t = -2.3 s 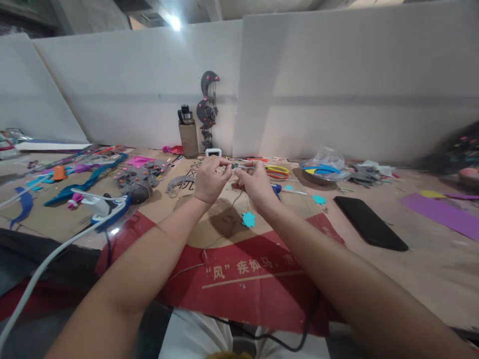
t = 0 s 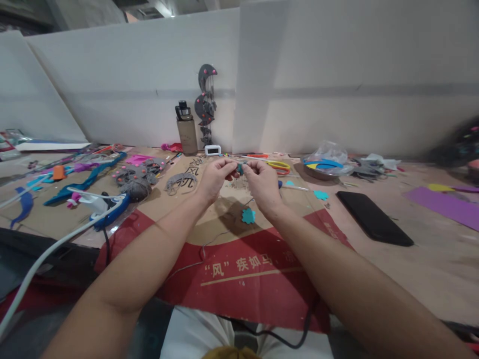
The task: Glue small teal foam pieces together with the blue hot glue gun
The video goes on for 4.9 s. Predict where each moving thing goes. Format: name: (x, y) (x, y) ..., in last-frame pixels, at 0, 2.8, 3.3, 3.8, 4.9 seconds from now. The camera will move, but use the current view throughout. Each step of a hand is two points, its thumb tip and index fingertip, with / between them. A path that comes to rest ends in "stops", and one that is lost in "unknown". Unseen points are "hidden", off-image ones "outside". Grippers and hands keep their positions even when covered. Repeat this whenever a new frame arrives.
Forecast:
blue hot glue gun: (280, 185) (280, 185) (266, 182) (269, 163) (254, 165)
small teal foam piece on a string: (239, 170) (225, 163) (223, 160) (220, 163) (225, 168)
left hand: (237, 164)/(238, 166) (223, 159)/(221, 162) (220, 156)/(219, 160) (218, 159)/(216, 162) (223, 164)/(221, 168)

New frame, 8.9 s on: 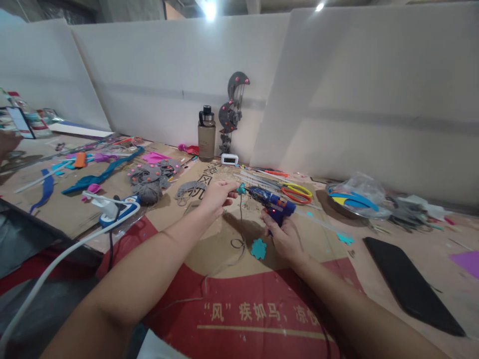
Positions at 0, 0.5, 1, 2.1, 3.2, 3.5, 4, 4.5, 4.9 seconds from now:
small teal foam piece on a string: (242, 188) (242, 189) (240, 186) (248, 185) (249, 190) (250, 190) (252, 191) (253, 190) (265, 191)
left hand: (241, 185)/(237, 188) (241, 184)/(238, 189) (239, 183)/(236, 186) (244, 182)/(245, 183) (249, 186)/(248, 188) (250, 186)/(251, 186) (253, 193)/(249, 196) (253, 198)/(248, 200) (252, 201)/(246, 208)

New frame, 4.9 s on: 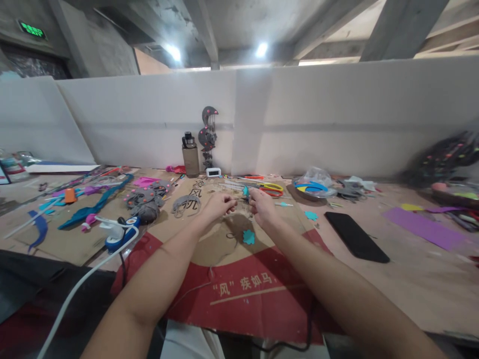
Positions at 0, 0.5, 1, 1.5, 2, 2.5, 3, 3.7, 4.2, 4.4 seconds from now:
left hand: (238, 201)/(235, 209) (238, 190)/(239, 196) (245, 196)/(244, 194) (242, 195)/(241, 195) (236, 191)/(235, 193) (241, 196)/(239, 198) (242, 197)/(241, 200) (242, 197)/(242, 200) (242, 197)/(241, 200) (240, 195)/(238, 198)
right hand: (248, 188)/(255, 194) (245, 195)/(249, 199) (246, 194)/(247, 198) (242, 196)/(243, 195) (244, 194)/(243, 199) (247, 193)/(244, 194) (248, 193)/(247, 198) (247, 195)/(246, 199) (250, 192)/(248, 198) (259, 186)/(258, 189)

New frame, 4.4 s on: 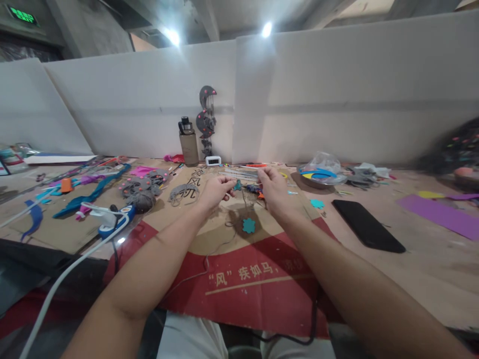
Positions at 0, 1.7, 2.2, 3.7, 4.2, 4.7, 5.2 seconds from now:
scissors with red and yellow handles: (280, 177) (267, 170) (273, 162) (263, 174) (263, 186) (262, 192) (269, 186)
right hand: (259, 171)/(257, 174) (269, 175)/(267, 166) (273, 166)/(273, 160) (263, 181)/(260, 167) (268, 195)/(259, 178) (264, 199)/(257, 185) (267, 191)/(264, 178)

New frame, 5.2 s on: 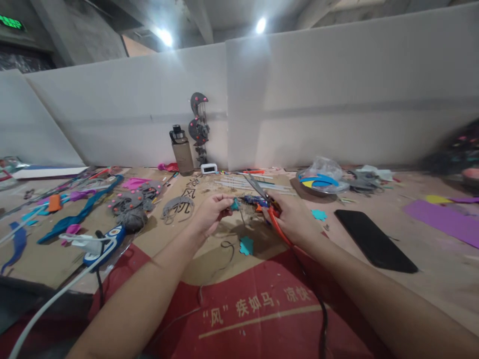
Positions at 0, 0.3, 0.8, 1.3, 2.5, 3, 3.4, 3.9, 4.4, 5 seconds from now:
small teal foam piece on a string: (235, 205) (234, 203) (233, 206) (233, 206) (228, 201) stops
scissors with red and yellow handles: (267, 201) (261, 206) (260, 210) (260, 209) (264, 203) (260, 207) (258, 207) (258, 207) (259, 208) (258, 212)
left hand: (236, 201)/(233, 202) (234, 200)/(230, 201) (233, 203)/(230, 203) (233, 205)/(234, 201) (228, 197)/(224, 199) stops
right hand: (266, 207)/(262, 193) (263, 211)/(257, 194) (265, 216)/(255, 200) (266, 215)/(256, 200) (269, 209)/(261, 192) (268, 213)/(260, 199) (268, 214)/(258, 201) (269, 213)/(258, 201) (267, 213)/(258, 202) (265, 215)/(257, 204)

